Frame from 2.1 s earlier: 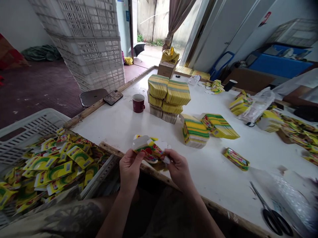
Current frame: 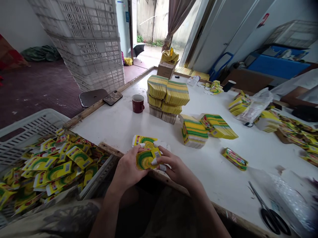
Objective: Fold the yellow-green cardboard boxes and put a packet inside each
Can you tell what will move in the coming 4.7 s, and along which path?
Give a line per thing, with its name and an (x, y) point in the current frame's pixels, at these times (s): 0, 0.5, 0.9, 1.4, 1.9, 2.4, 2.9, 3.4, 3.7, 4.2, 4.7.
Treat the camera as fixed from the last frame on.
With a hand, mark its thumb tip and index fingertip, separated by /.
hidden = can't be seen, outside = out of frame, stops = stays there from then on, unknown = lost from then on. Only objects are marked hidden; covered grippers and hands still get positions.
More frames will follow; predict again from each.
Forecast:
yellow-green cardboard box: (148, 159) (151, 158) (118, 140) (69, 157) hidden hidden hidden hidden hidden hidden hidden
yellow-green cardboard box: (146, 141) (146, 141) (146, 141) (149, 142) (136, 157) (151, 153) (158, 166) (155, 159) (150, 162) (150, 163) (113, 143)
left hand: (151, 166)/(144, 147) (153, 166)/(147, 148) (123, 154)/(118, 141) (106, 148)/(117, 141) unknown
right hand: (159, 165)/(154, 163) (159, 166)/(155, 155) (155, 155)/(160, 138) (155, 153)/(158, 140) (142, 170)/(144, 156) (166, 157)/(160, 157) (159, 156)/(154, 146) (162, 165)/(156, 148) (157, 168)/(153, 159) (155, 169)/(154, 162) (153, 158)/(160, 138)

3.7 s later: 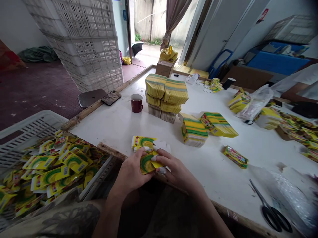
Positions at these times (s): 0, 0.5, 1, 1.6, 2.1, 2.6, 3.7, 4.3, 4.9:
yellow-green cardboard box: (149, 163) (149, 163) (111, 145) hidden hidden hidden hidden hidden hidden
yellow-green cardboard box: (145, 141) (145, 141) (145, 141) (138, 149) (144, 152) (152, 167) (153, 164) (132, 150) (21, 209)
left hand: (155, 170)/(148, 150) (153, 170)/(147, 149) (121, 157)/(113, 141) (117, 155)/(131, 145) (143, 154)/(144, 148) (163, 175)/(153, 151) (157, 174)/(151, 151) (135, 162)/(125, 142) (112, 148)/(119, 145)
right hand: (156, 169)/(152, 160) (155, 170)/(153, 163) (153, 159)/(158, 138) (147, 163)/(151, 147) (157, 162)/(156, 156) (164, 165)/(166, 154) (159, 173)/(154, 166) (155, 160)/(160, 142) (160, 155)/(156, 143)

